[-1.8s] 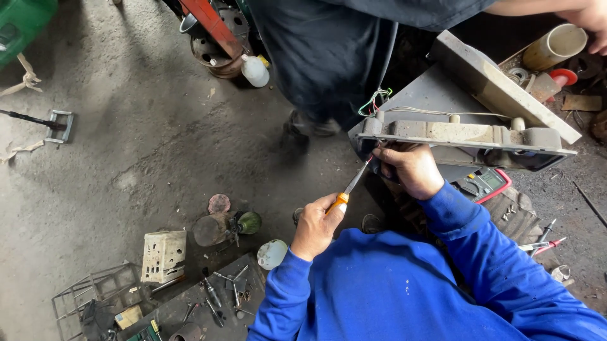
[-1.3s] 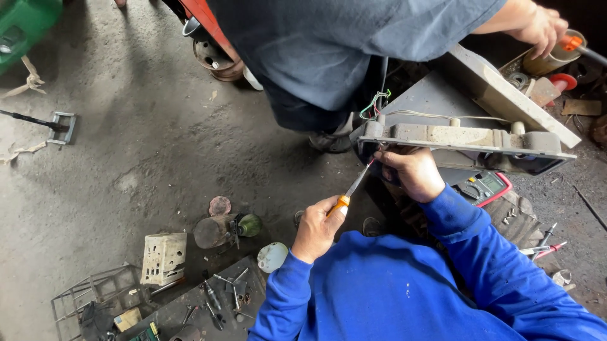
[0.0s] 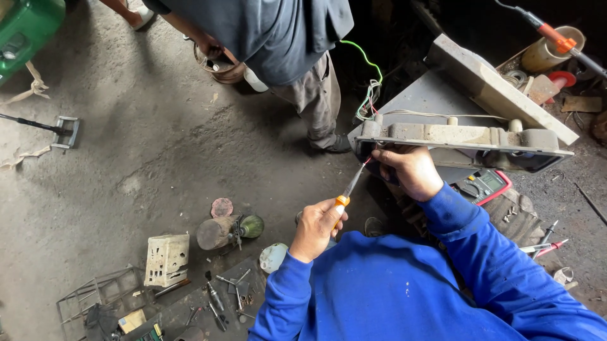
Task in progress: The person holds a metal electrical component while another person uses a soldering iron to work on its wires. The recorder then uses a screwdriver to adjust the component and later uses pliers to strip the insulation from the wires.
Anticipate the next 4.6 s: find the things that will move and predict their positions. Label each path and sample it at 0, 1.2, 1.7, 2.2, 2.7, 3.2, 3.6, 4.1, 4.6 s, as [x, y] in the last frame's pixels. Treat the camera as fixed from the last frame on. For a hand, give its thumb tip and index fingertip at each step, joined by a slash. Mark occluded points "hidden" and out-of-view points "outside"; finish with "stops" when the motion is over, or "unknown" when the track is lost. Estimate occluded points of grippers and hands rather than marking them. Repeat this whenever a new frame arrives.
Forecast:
left hand: [343, 204]/[349, 216] [343, 211]/[345, 202] [348, 209]/[347, 200] stops

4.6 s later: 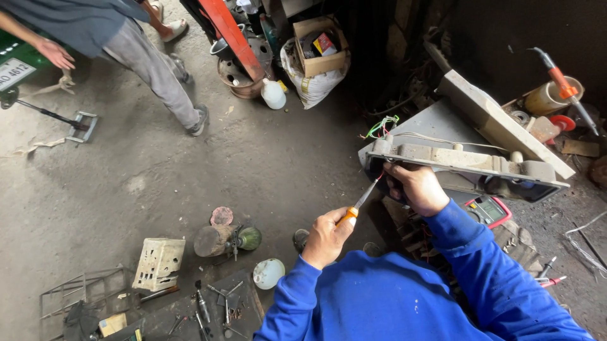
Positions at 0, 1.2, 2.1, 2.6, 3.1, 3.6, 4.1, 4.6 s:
long metal lamp housing with wires: [464, 168] [462, 169] [462, 169] [462, 169] [462, 169] [462, 168] [461, 168] [449, 162]
left hand: [353, 218]/[352, 212] [350, 218]/[350, 212] [347, 215]/[356, 229] [347, 214]/[356, 227] [349, 216]/[354, 230] [350, 215]/[355, 230] [349, 216]/[351, 231] [343, 213]/[346, 228]

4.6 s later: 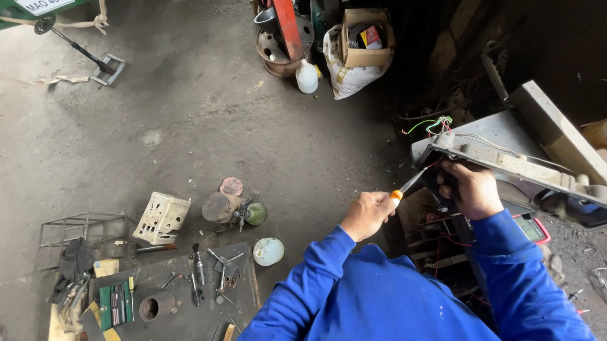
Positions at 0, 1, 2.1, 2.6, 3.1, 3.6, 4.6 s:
orange-handled long-nose pliers: [397, 194] [392, 190] [393, 188] [399, 195] [406, 197] [408, 198] [407, 202]
long metal lamp housing with wires: [517, 170] [506, 173] [527, 178] stops
left hand: [396, 199]/[392, 215] [390, 193]/[383, 211] [391, 193]/[391, 205] [397, 199]/[397, 213] [405, 201]/[404, 217] [407, 202]/[403, 215] [411, 217]/[398, 210]

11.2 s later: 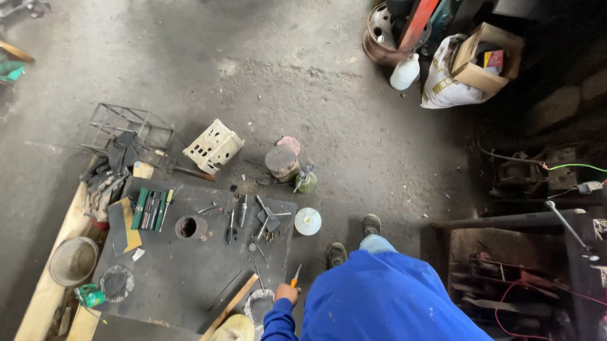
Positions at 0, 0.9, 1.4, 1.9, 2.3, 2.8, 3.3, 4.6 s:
orange-handled long-nose pliers: [294, 281] [298, 278] [298, 281] [304, 268] [401, 224] [577, 222] [583, 215] [589, 227]
left hand: [302, 287]/[290, 290] [306, 285]/[293, 285] [306, 284]/[292, 286] [312, 274]/[298, 275] [403, 236]/[392, 235] [585, 235]/[561, 226] [587, 225]/[568, 226] [585, 238]/[586, 236]

